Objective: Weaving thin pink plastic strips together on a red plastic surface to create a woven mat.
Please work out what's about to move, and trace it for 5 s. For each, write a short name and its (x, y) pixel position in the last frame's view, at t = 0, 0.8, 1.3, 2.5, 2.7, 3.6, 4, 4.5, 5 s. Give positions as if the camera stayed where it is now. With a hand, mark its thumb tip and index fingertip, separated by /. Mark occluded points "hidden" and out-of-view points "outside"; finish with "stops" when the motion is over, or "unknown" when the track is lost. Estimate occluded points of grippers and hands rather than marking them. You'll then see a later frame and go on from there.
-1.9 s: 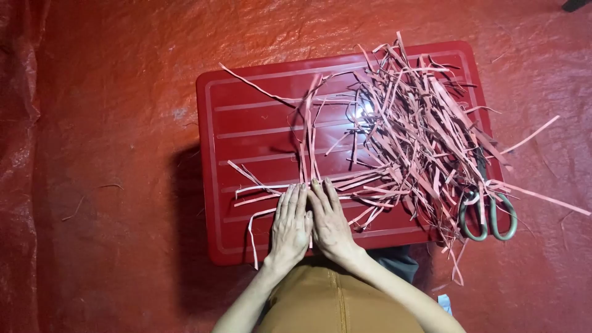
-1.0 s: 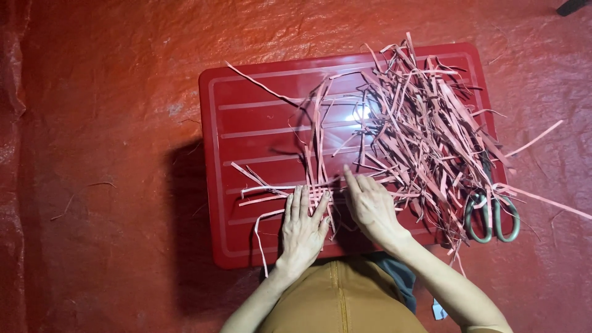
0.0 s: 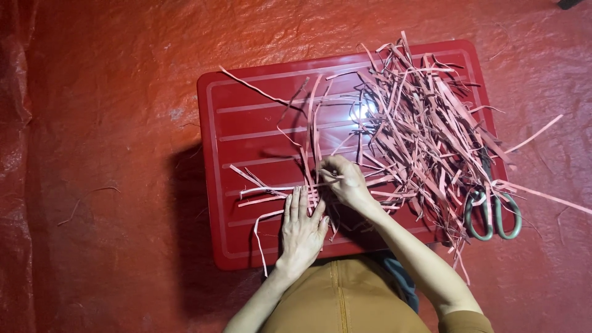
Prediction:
left hand: (327, 218)/(321, 199) (326, 217)/(324, 194) (322, 219)/(318, 193) (323, 219)/(320, 195) (322, 219)/(320, 196) (303, 207)/(305, 196) stops
right hand: (320, 170)/(322, 165) (339, 175)/(340, 174) (326, 203)/(323, 192) (332, 206)/(327, 183) (331, 206)/(326, 185) (329, 204)/(325, 183) stops

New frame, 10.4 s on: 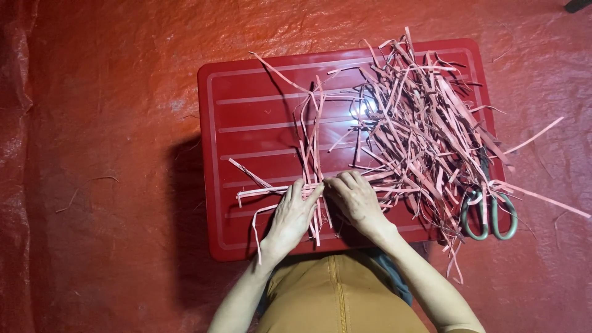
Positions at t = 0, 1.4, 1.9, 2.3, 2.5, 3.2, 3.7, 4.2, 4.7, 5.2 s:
left hand: (316, 206)/(320, 183) (311, 205)/(322, 180) (308, 208)/(325, 181) (306, 209)/(325, 181) (304, 208)/(323, 180) (306, 209)/(325, 183) (304, 209)/(325, 182) stops
right hand: (332, 195)/(328, 180) (329, 202)/(334, 189) (329, 202)/(334, 188) (335, 226)/(334, 207) (339, 257)/(336, 236) (431, 178)/(435, 171) (422, 139)/(428, 141) (470, 118)/(471, 114) (437, 141)/(442, 126) (457, 126)/(459, 121)

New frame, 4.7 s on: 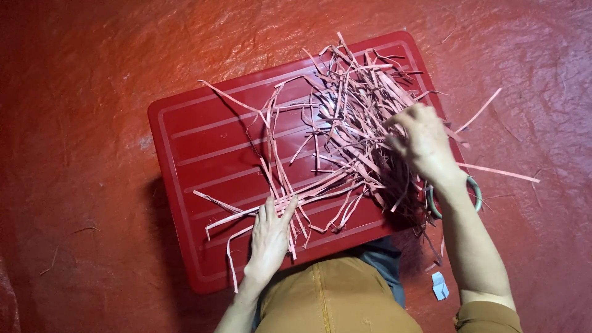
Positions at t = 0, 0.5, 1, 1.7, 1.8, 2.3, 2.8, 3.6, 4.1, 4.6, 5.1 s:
thin pink plastic strip: hidden (408, 110) (409, 111) (446, 85) (348, 153) (286, 187) (285, 172) (282, 174) (285, 183) (286, 182) (317, 203)
left hand: (278, 224)/(292, 195) (277, 225)/(292, 196) (279, 224)/(293, 196) (284, 224)/(295, 194) (284, 225)/(296, 193) (291, 226)/(295, 198) (290, 227)/(295, 199) (292, 227)/(295, 198) (292, 228)/(297, 199) (292, 228)/(296, 198) (287, 225)/(295, 192)
right hand: (390, 137)/(391, 123) (406, 120)/(408, 116) (405, 111)/(401, 111) (441, 106)/(437, 106) (362, 161)/(353, 154) (297, 198)/(299, 188) (301, 178)/(299, 171) (292, 175)/(288, 161) (294, 181)/(291, 173) (295, 179)/(291, 171) (317, 216)/(323, 205)

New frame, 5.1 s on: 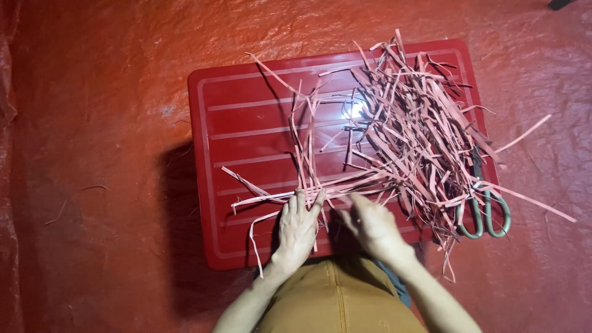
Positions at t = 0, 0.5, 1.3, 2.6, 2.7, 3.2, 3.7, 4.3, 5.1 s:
thin pink plastic strip: (343, 200) (331, 207) (331, 207) (324, 217) (326, 219) (349, 213) (351, 170) (350, 160) (332, 182)
left hand: (307, 218)/(320, 186) (306, 216)/(320, 187) (326, 215)/(321, 187) (309, 215)/(314, 187) (304, 214)/(311, 188) (339, 256)/(338, 219) stops
right hand: (342, 213)/(349, 203) (335, 221)/(335, 204) (338, 219)/(335, 201) (345, 234)/(336, 210) (347, 235)/(337, 211) (365, 228)/(355, 201) (360, 176)/(346, 167) (360, 162)/(356, 149) (316, 162)/(319, 159)

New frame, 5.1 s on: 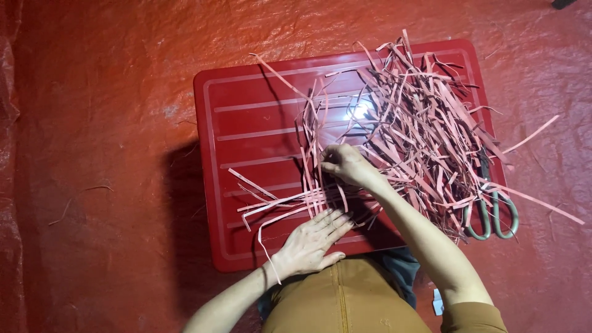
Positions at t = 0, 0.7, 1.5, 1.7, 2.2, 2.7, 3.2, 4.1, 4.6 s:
thin pink plastic strip: (338, 183) (340, 186) (351, 182) (352, 182) (355, 171) (356, 169) (336, 167) (309, 162) (309, 162)
right hand: (321, 164)/(325, 160) (331, 164)/(333, 153) (345, 161)/(344, 168) (348, 159)/(342, 163) (352, 155)/(349, 153) (353, 151)/(352, 135) (341, 159)/(333, 154) (315, 170)/(311, 166) (316, 166)/(317, 160)

